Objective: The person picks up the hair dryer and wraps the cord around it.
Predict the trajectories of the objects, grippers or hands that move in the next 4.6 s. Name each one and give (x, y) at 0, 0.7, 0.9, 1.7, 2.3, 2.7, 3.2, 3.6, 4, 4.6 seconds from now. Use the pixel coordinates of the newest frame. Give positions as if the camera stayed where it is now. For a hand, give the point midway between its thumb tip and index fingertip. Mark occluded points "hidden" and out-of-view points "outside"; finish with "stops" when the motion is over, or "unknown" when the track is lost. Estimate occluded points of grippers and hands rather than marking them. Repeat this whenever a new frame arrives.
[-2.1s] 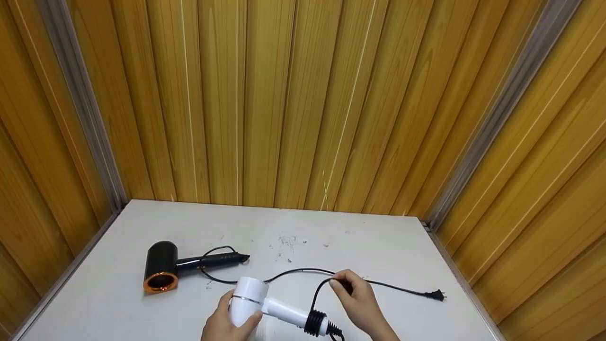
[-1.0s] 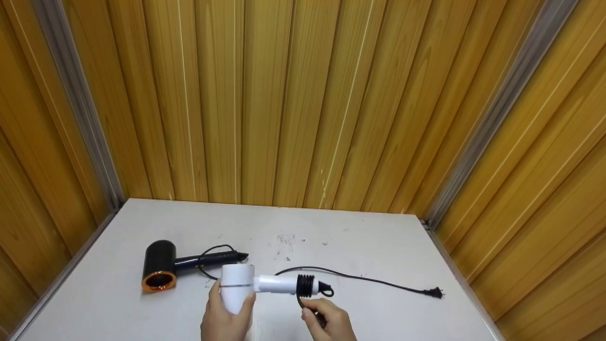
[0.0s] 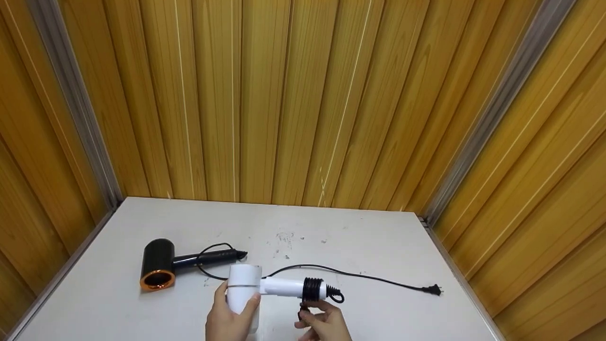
white hair dryer: (258, 285) (269, 295) (270, 298) (287, 293) (300, 276) (319, 249) (331, 227) (333, 219) stops
left hand: (248, 290) (265, 292) (267, 295) (285, 286) (285, 271) (243, 250) (191, 248) (164, 253) (166, 257) (168, 257)
right hand: (306, 310) (326, 297) (327, 301) (309, 328) (318, 308) (334, 277) (340, 251) (341, 243) stops

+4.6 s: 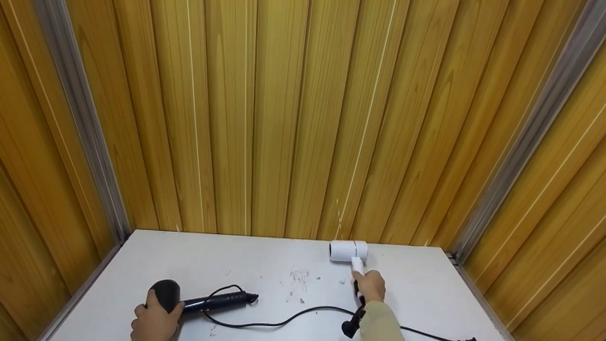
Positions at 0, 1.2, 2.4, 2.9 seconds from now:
dark hair dryer with orange ring: (187, 306) (183, 307) (204, 303) (220, 298)
left hand: (172, 302) (166, 307) (183, 302) (197, 294)
right hand: (363, 280) (292, 288) outside unknown

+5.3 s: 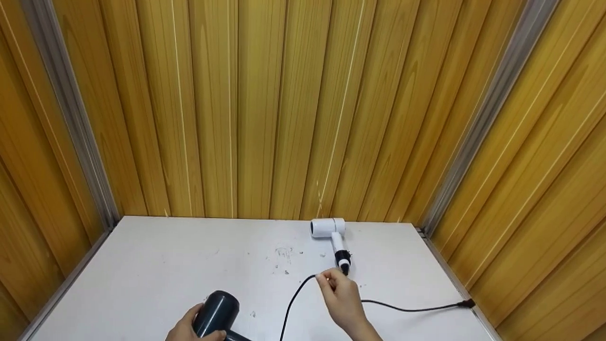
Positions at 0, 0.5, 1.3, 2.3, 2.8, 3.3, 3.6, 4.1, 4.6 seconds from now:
dark hair dryer with orange ring: (224, 325) (221, 325) (226, 309) (232, 280) (232, 279) (234, 281) (234, 281) (236, 281) (243, 292)
left hand: (218, 324) (213, 321) (205, 303) (210, 273) (208, 274) (209, 275) (207, 276) (211, 274) (222, 278)
right hand: (322, 281) (300, 299) (320, 321) unknown

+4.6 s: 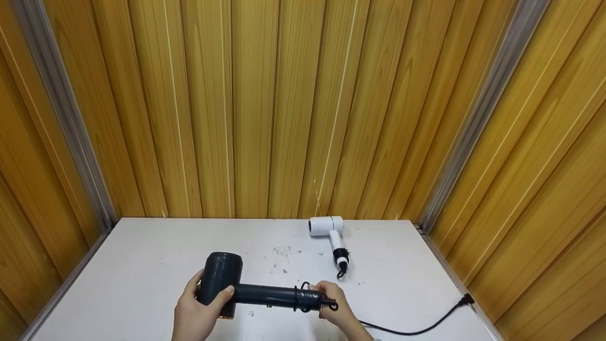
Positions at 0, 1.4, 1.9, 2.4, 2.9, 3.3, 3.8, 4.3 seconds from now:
dark hair dryer with orange ring: (241, 294) (250, 310) (239, 298) (238, 287) (233, 284) (232, 282) (238, 285) (244, 294)
left hand: (220, 281) (234, 292) (218, 288) (213, 282) (207, 279) (207, 278) (214, 279) (221, 283)
right hand: (315, 295) (323, 299) (303, 316) (300, 326) (299, 325) (301, 329) (308, 324) (314, 307)

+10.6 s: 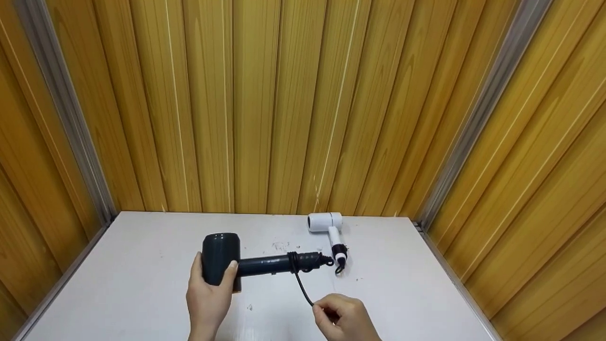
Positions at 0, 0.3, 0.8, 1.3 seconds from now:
right hand: (318, 314) (320, 322) (310, 314) (308, 303)

